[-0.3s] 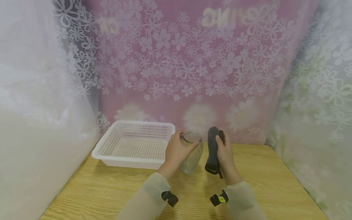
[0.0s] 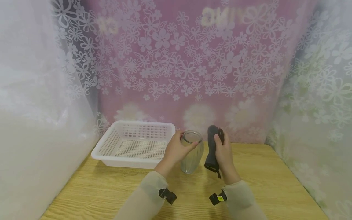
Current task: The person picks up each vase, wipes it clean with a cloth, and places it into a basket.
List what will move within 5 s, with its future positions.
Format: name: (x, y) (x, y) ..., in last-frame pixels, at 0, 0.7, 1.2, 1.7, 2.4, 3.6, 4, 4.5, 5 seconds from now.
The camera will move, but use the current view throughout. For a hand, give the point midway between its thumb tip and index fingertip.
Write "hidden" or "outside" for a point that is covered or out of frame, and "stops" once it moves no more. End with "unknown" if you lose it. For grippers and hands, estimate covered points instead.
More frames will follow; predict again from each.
dark gray folded cloth: (212, 149) (207, 146) (202, 146) (201, 147) (203, 150) (202, 161) (201, 164) (201, 166) (204, 167)
right hand: (221, 130) (216, 130) (209, 131) (207, 131) (211, 131) (209, 140) (205, 144) (205, 147) (208, 147)

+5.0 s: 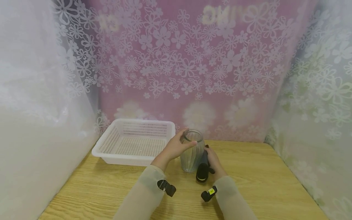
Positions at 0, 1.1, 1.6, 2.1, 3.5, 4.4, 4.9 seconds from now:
dark gray folded cloth: (204, 165) (210, 147) (204, 142) (200, 143) (204, 148) (203, 156) (202, 160)
right hand: (208, 145) (219, 127) (213, 126) (207, 128) (213, 129) (211, 138) (209, 141)

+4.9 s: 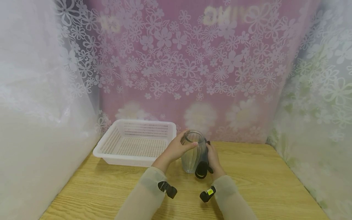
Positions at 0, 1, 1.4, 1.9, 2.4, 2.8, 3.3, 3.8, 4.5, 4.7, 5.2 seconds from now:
dark gray folded cloth: (203, 161) (203, 164) (205, 162) (209, 155) (211, 148) (209, 145) (202, 145) (201, 145) (203, 145) (204, 148) (205, 152)
right hand: (210, 142) (207, 145) (212, 145) (219, 137) (222, 129) (219, 126) (209, 128) (208, 129) (212, 129) (213, 129) (215, 133)

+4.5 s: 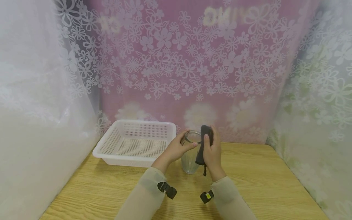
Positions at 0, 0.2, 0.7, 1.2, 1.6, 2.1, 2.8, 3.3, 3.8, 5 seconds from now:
dark gray folded cloth: (203, 145) (204, 148) (204, 152) (204, 157) (203, 162) (202, 165) (202, 167) (206, 162) (209, 158) (214, 153)
right hand: (212, 129) (213, 130) (214, 134) (213, 139) (211, 142) (209, 145) (211, 146) (216, 144) (220, 139) (225, 133)

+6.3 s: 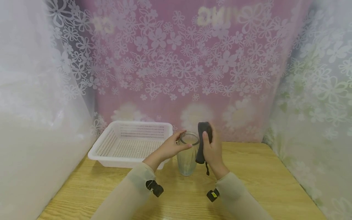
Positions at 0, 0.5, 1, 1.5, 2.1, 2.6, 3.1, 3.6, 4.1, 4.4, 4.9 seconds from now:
dark gray folded cloth: (202, 143) (198, 144) (199, 145) (199, 148) (200, 151) (201, 156) (200, 163) (199, 169) (201, 170) (203, 168) (208, 159)
right hand: (210, 126) (201, 128) (203, 128) (205, 128) (206, 132) (206, 137) (202, 143) (201, 149) (202, 148) (203, 148) (213, 139)

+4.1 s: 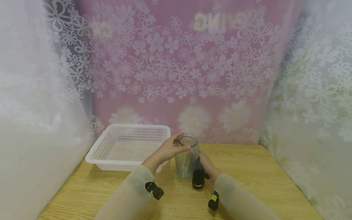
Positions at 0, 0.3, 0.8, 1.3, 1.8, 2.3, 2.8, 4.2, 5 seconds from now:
dark gray folded cloth: (199, 172) (200, 170) (206, 161) (208, 154) (204, 149) (196, 148) (196, 148) (199, 161) (198, 168)
right hand: (199, 150) (201, 150) (210, 141) (213, 133) (208, 129) (201, 131) (201, 130) (204, 140) (198, 148)

